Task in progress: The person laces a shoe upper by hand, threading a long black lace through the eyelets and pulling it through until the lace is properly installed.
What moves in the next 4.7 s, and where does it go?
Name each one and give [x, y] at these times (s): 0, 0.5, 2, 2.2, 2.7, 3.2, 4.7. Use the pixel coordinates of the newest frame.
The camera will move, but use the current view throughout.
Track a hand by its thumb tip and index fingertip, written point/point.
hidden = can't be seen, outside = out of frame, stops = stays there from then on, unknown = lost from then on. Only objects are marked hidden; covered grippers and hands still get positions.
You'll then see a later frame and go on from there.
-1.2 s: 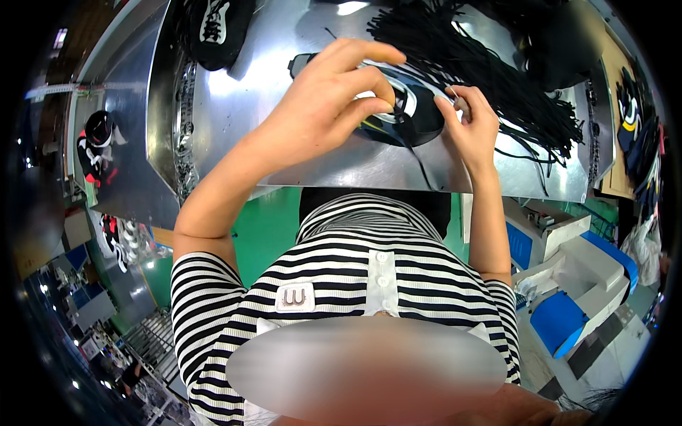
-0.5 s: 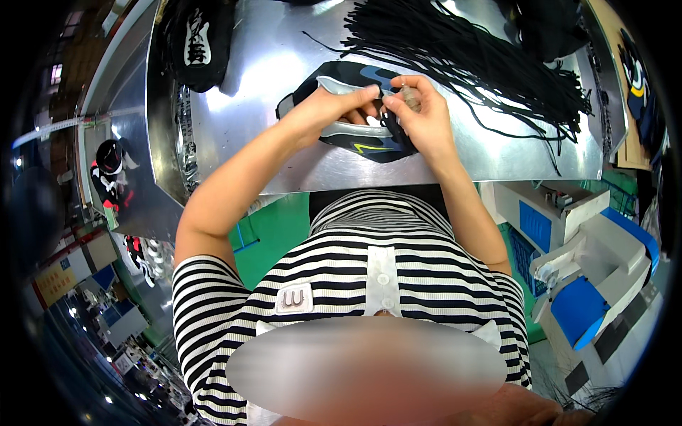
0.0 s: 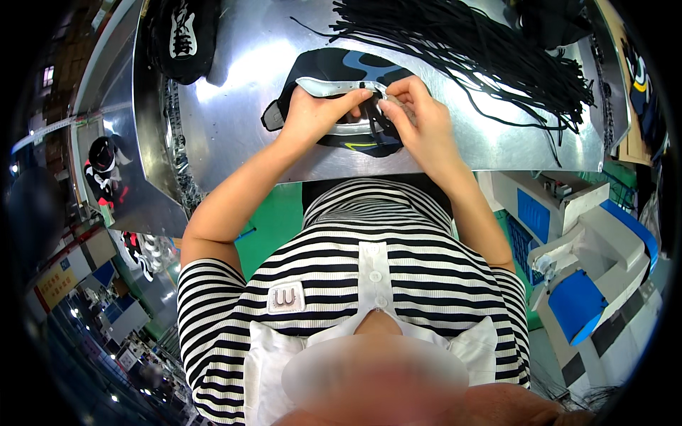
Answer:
black and blue shoe upper: [346, 100] [351, 101] [342, 85] [342, 85] [341, 83] [336, 88] [356, 109]
black shoelace: [375, 119] [380, 124] [362, 89] [363, 88] [364, 91] [361, 100] [365, 132]
small lacing awl: [392, 101] hidden [381, 117] [381, 117] [380, 113] [372, 104] [368, 120]
left hand: [366, 95]/[360, 99] [368, 111]/[364, 114] [352, 114]/[339, 105] [353, 107]/[337, 96] [353, 111]/[343, 97] [354, 124]/[350, 109] [353, 155]/[357, 149]
right hand: [380, 105]/[390, 94] [382, 108]/[388, 103] [379, 124]/[383, 110] [375, 125]/[379, 111] [373, 120]/[378, 109] [366, 116]/[375, 108] [369, 126]/[360, 115]

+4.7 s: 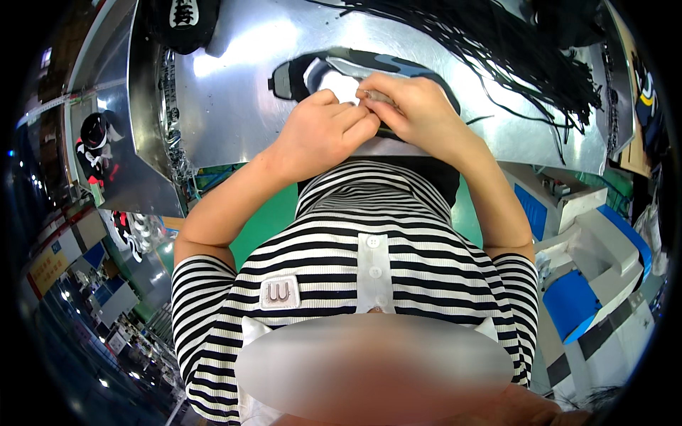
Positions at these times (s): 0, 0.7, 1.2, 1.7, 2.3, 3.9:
black and blue shoe upper: [364, 85] [354, 91] [361, 108] [369, 104] [379, 105] [366, 98]
black shoelace: [373, 109] [372, 114] [401, 95] [380, 85] [384, 83] [391, 106]
small lacing awl: [377, 97] [381, 108] [442, 52] [399, 52] [399, 48] [405, 83]
left hand: [358, 132]/[364, 126] [352, 131]/[355, 128] [366, 149]/[359, 138] [391, 109]/[353, 46] [384, 104]/[375, 43] [384, 90]/[376, 57]
right hand: [378, 103]/[369, 91] [389, 105]/[384, 93] [428, 50]/[427, 45] [380, 51]/[378, 50] [382, 50]/[378, 49] [393, 86]/[383, 70]

